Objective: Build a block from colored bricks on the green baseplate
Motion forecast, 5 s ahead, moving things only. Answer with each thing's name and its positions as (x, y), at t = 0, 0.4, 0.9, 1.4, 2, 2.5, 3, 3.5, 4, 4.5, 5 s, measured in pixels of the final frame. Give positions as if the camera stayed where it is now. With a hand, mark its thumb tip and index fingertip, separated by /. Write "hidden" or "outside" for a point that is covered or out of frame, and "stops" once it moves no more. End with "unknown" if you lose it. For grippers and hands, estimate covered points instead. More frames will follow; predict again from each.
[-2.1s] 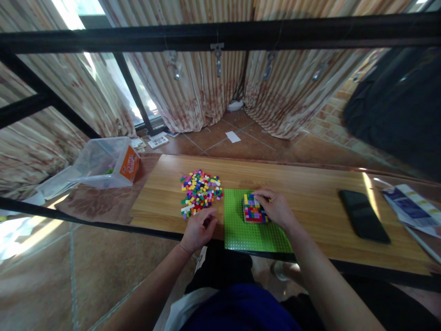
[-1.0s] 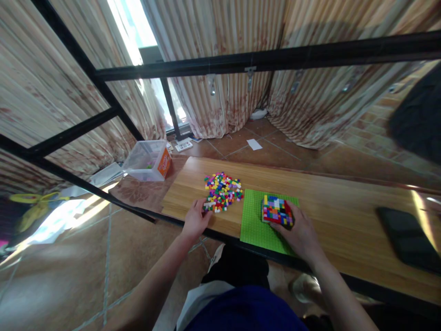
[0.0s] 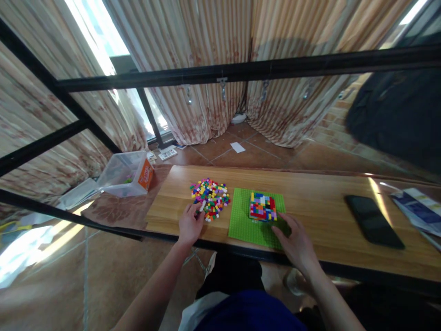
small white brick: hidden hidden hidden (204, 208) (240, 228) (251, 223) (267, 195) (263, 193) (263, 193) (273, 189) (278, 193)
left hand: (202, 212)/(203, 205) (202, 212)/(205, 210) (203, 212)/(206, 210) (204, 213)/(206, 207) (238, 232)/(241, 231) (244, 227)/(247, 226) (230, 220)/(232, 218) stops
right hand: (274, 225)/(276, 215) (269, 224)/(265, 217) (219, 216)/(219, 216) (226, 217)/(222, 220) (240, 228)/(236, 226) (254, 224)/(248, 221) (268, 195)/(263, 197) (264, 194)/(261, 199) (264, 195)/(261, 199) (271, 192)/(269, 193) (276, 196)/(277, 193)

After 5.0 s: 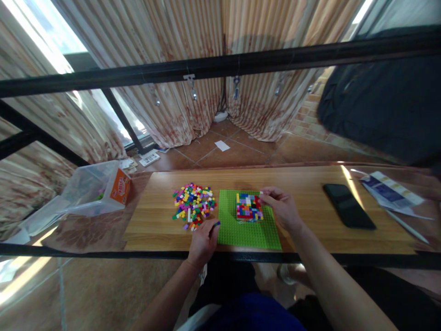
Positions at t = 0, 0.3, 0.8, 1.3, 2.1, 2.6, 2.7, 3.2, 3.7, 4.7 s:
small white brick: (261, 193) (261, 194) (251, 195) (249, 198) stops
small blue brick: (218, 223) (218, 223) (219, 224) (219, 224) (220, 224) (219, 223) (218, 224) (219, 224) (219, 225) (252, 196)
right hand: (260, 196)/(261, 193) (262, 193)/(262, 194) (253, 195)/(249, 195) (249, 198)/(247, 195) (248, 199)/(247, 196) (251, 198)/(250, 193) (256, 196)/(254, 193) (222, 225)/(214, 223) (224, 226)/(219, 227) (253, 196)/(251, 194)

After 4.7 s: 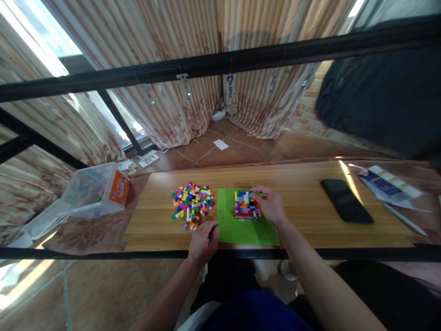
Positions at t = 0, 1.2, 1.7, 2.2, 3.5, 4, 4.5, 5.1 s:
small dark brick: (217, 225) (217, 225) (217, 224) (217, 227) (251, 196) (251, 197) (251, 197) hidden
right hand: (252, 193)/(249, 192) (248, 195)/(247, 193) (228, 218)/(222, 217) (219, 226)/(215, 227) (256, 195)/(246, 182) (254, 194)/(248, 178) (253, 194)/(246, 184) (251, 190)/(249, 190)

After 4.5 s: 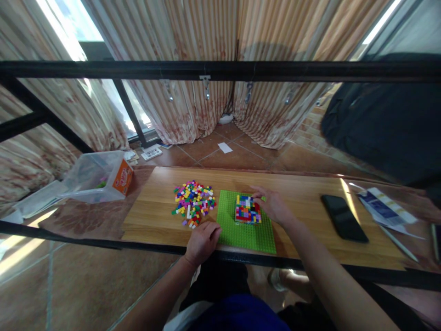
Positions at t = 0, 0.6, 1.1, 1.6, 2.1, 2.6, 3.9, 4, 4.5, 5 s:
left hand: (220, 229)/(221, 232) (219, 229)/(221, 232) (187, 215)/(185, 212) (186, 207)/(186, 210) (184, 209)/(186, 210) (184, 210)/(186, 209) (239, 196)/(240, 189) (240, 198)/(242, 190) (244, 198)/(246, 192) (245, 198)/(247, 193)
right hand: (254, 199)/(248, 188) (253, 195)/(251, 195) (259, 198)/(255, 199) (270, 207)/(266, 206) (271, 214)/(268, 213) (271, 218)/(267, 217) (253, 201)/(250, 199) (253, 200)/(251, 198) (256, 200)/(254, 199) (256, 197)/(254, 198)

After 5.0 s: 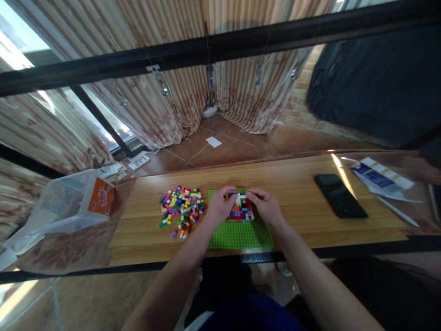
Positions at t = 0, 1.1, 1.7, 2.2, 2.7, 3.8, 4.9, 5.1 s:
small lavender brick: (174, 234) (174, 234) (174, 234) (174, 234) (178, 232) (247, 191) (246, 192) hidden
left hand: (235, 196)/(237, 190) (185, 212)/(186, 206) (154, 226)/(156, 219) stops
right hand: (246, 194)/(245, 194) (265, 203)/(262, 203) (188, 239)/(184, 240) (185, 234)/(183, 234) (176, 234)/(175, 237) (249, 192)/(240, 189) (243, 192)/(243, 185) (243, 194)/(245, 185)

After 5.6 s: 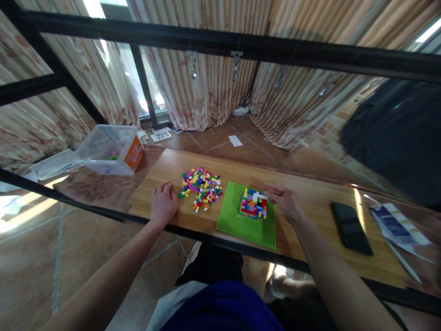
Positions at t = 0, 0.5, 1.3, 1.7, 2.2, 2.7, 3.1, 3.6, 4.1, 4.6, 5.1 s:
small pale brick: hidden hidden (208, 205) (219, 202) (213, 200) (216, 197) (252, 198) (253, 193) stops
right hand: (263, 192)/(264, 187) (253, 196)/(250, 195) (210, 207)/(206, 209) (219, 202)/(217, 204) (215, 203)/(210, 203) (217, 199)/(212, 199) (251, 199)/(248, 198) (254, 194)/(251, 194) (256, 194)/(253, 194) (254, 190)/(251, 189) (252, 190)/(249, 192)

